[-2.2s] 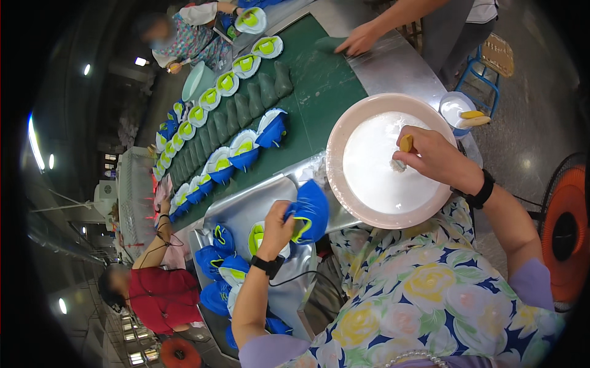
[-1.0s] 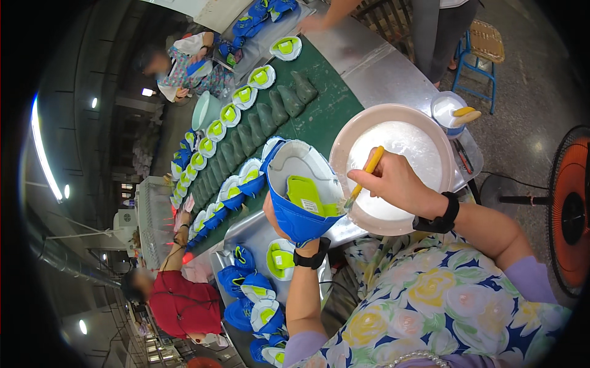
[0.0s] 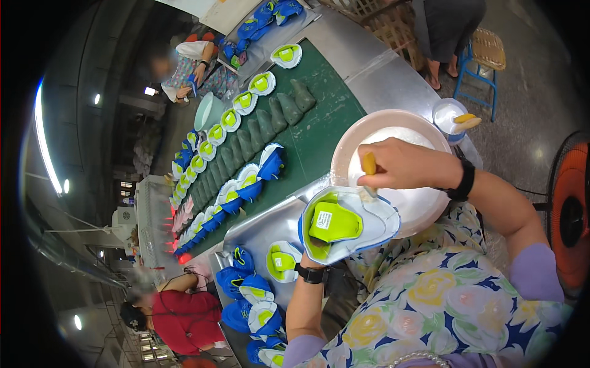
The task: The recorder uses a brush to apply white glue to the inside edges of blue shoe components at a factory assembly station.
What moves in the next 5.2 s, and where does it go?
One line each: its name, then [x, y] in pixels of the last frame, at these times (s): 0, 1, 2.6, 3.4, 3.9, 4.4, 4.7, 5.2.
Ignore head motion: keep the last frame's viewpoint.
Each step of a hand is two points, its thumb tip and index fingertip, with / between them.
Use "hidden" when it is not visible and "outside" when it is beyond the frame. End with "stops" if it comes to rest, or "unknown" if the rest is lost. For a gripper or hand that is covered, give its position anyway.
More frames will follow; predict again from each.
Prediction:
yellow-handled glue brush: [369, 172] [405, 174] [374, 144] [378, 163] [381, 173] [375, 181] [401, 143] [414, 146]
blue shoe upper with green tongue: [347, 224] [292, 141] stops
blue shoe upper with green tongue: [283, 261] [283, 261] [315, 215] [319, 188] [350, 204] [379, 219] [374, 203] [352, 187]
left hand: [305, 217]/[323, 201] [298, 171]/[286, 165] [306, 216]/[295, 196] [334, 185]/[312, 172] unknown
right hand: [365, 185]/[372, 169] [403, 173]/[411, 168] [370, 154]/[379, 140] [368, 162]/[377, 165] [373, 173]/[383, 171] [372, 200]/[374, 181] [396, 151]/[402, 138] [411, 160]/[415, 145]

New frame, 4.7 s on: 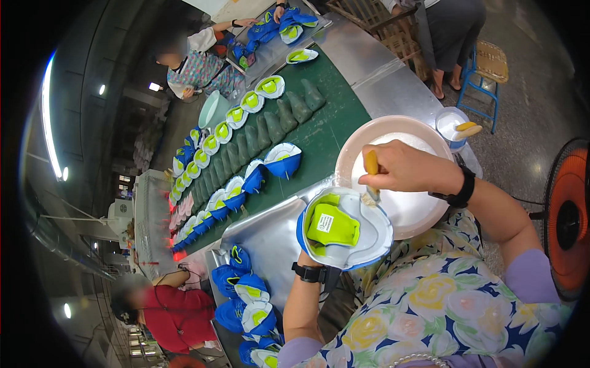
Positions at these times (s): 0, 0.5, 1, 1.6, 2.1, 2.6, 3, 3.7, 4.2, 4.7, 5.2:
yellow-handled glue brush: [372, 173] [385, 177] [410, 174] [438, 158] [428, 153] [404, 175] [388, 174] [399, 148] [395, 115] [387, 120] [391, 141]
blue shoe upper with green tongue: [344, 228] [326, 209] [308, 178] [300, 137] stops
blue shoe upper with green tongue: [265, 359] [265, 359] [265, 359] [265, 359] [269, 359] hidden hidden hidden [335, 191] [340, 165] [330, 158]
left hand: [308, 210]/[329, 196] [302, 218]/[313, 203] [304, 194]/[303, 193] [282, 183]/[265, 183] [273, 364]/outside [315, 169]/[301, 172] [298, 223]/[277, 219] [301, 225]/[292, 209] [297, 206]/[293, 196] [316, 173]/[314, 160] [307, 181]/[299, 169]
right hand: [365, 181]/[373, 167] [380, 191]/[386, 176] [411, 177]/[415, 167] [439, 153]/[439, 152] [428, 146]/[428, 145] [399, 176]/[406, 172] [382, 181]/[387, 171] [390, 157]/[397, 145] [393, 119]/[397, 111] [379, 123]/[389, 116] [384, 139]/[392, 138]

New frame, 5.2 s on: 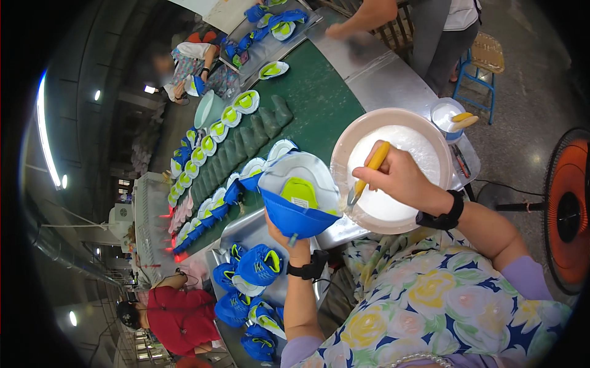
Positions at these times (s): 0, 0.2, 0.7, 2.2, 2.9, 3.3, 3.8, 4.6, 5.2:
yellow-handled glue brush: [367, 175] [366, 171] [350, 188] [419, 140] [379, 170] [408, 138] [389, 120] [398, 137] [398, 129]
blue shoe upper with green tongue: [299, 195] [320, 213] [346, 220] [306, 146] [296, 138] stops
blue shoe upper with green tongue: [258, 268] [258, 268] [258, 268] [258, 268] [265, 269] [302, 219] [343, 174] [357, 197] [378, 186]
left hand: [283, 210]/[275, 196] [299, 209]/[303, 195] [350, 221]/[357, 201] [302, 154]/[296, 148] [284, 262]/[273, 255] [285, 224]/[283, 214] [302, 172]/[318, 157] [331, 198]/[326, 182] unknown
right hand: [357, 174]/[369, 170] [362, 180]/[367, 165] [351, 201]/[354, 186] [419, 134]/[422, 131] [380, 175]/[384, 166] [405, 149]/[406, 140] [381, 128]/[391, 116] [397, 151]/[398, 135] [394, 136]/[396, 124]

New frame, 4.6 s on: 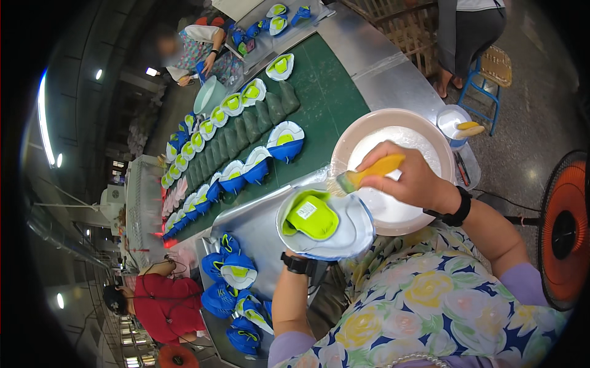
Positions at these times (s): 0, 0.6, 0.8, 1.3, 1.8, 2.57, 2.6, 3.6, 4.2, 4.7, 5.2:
yellow-handled glue brush: [367, 173] [371, 161] [388, 155] [375, 153] [418, 156] [425, 157] [424, 157] [442, 156] [421, 165] [413, 173] [429, 169]
blue shoe upper with green tongue: [325, 222] [343, 218] [350, 216] [349, 206] [301, 149] [293, 128] [293, 128] [304, 123] [298, 124] stops
blue shoe upper with green tongue: hidden hidden hidden hidden hidden [284, 311] [284, 311] [284, 311] [284, 311] [279, 277] [289, 210]
right hand: [364, 188]/[368, 170] [366, 169]/[371, 155] [380, 164]/[385, 154] [374, 162]/[383, 150] [420, 148]/[425, 147] [428, 142]/[430, 142] [425, 145]/[427, 144] [445, 149]/[448, 146] [423, 151]/[424, 150] [413, 168]/[416, 161] [428, 168]/[433, 162]

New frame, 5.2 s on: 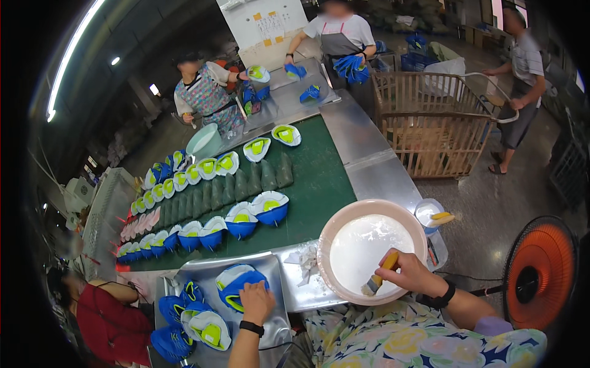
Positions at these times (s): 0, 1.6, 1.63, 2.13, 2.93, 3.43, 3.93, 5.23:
yellow-handled glue brush: [381, 273] [379, 211] [379, 211] [382, 236] [376, 240] [397, 225] [408, 221] [416, 240]
blue shoe upper with green tongue: [245, 290] [329, 260] [329, 259] [320, 240] [351, 279] [358, 264] [353, 262] [284, 201]
left hand: [260, 295]/[257, 283] [298, 244]/[299, 236] [300, 244]/[301, 236] [322, 227]/[321, 218] [329, 254]/[346, 248] [340, 238]/[354, 234] [329, 239]/[346, 233] [297, 232]/[293, 228]
right hand: [379, 273]/[385, 267] [379, 211]/[384, 207] [378, 211]/[383, 207] [380, 229]/[381, 229] [373, 252]/[378, 240] [395, 228]/[399, 221] [405, 219]/[412, 216] [419, 232]/[423, 232]

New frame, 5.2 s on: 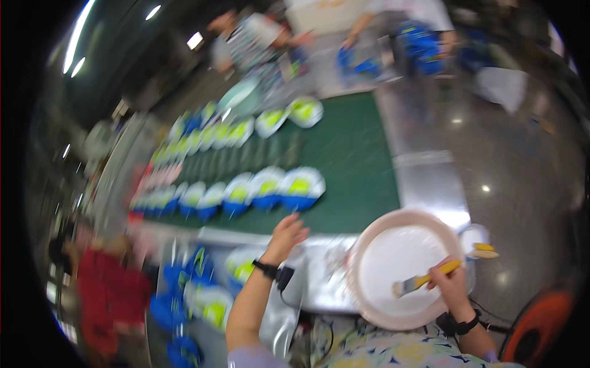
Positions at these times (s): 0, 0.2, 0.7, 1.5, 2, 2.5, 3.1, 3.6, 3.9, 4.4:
yellow-handled glue brush: [425, 278] [434, 275] [426, 290] [425, 288] [424, 286] [411, 293] [422, 287] [420, 288] [412, 289] [412, 291]
blue shoe upper with green tongue: [212, 307] [212, 307] [224, 299] [258, 257] [255, 254] stops
blue shoe upper with green tongue: [191, 294] [191, 294] [191, 294] [191, 294] [209, 289] [194, 264] [280, 264] stops
blue shoe upper with green tongue: [176, 277] [176, 277] [176, 277] [176, 277] [176, 277] [176, 277] [176, 277] [179, 273] [188, 284] [188, 288]
left hand: [299, 223]/[298, 215] [295, 275]/[293, 259] [224, 307]/[222, 314] [265, 258]/[247, 265] [216, 291]/[202, 287] [199, 264]/[197, 259] [239, 259]/[242, 263] [205, 276]/[193, 258] [208, 288]/[201, 274] [205, 286]/[203, 272]
right hand: [432, 270]/[437, 270] [443, 264]/[445, 267] [436, 277]/[438, 280] [433, 277]/[437, 280] [432, 275]/[436, 277] [417, 282]/[422, 283] [430, 277]/[434, 279] [427, 278]/[432, 279] [419, 279]/[425, 280] [418, 280]/[423, 281]

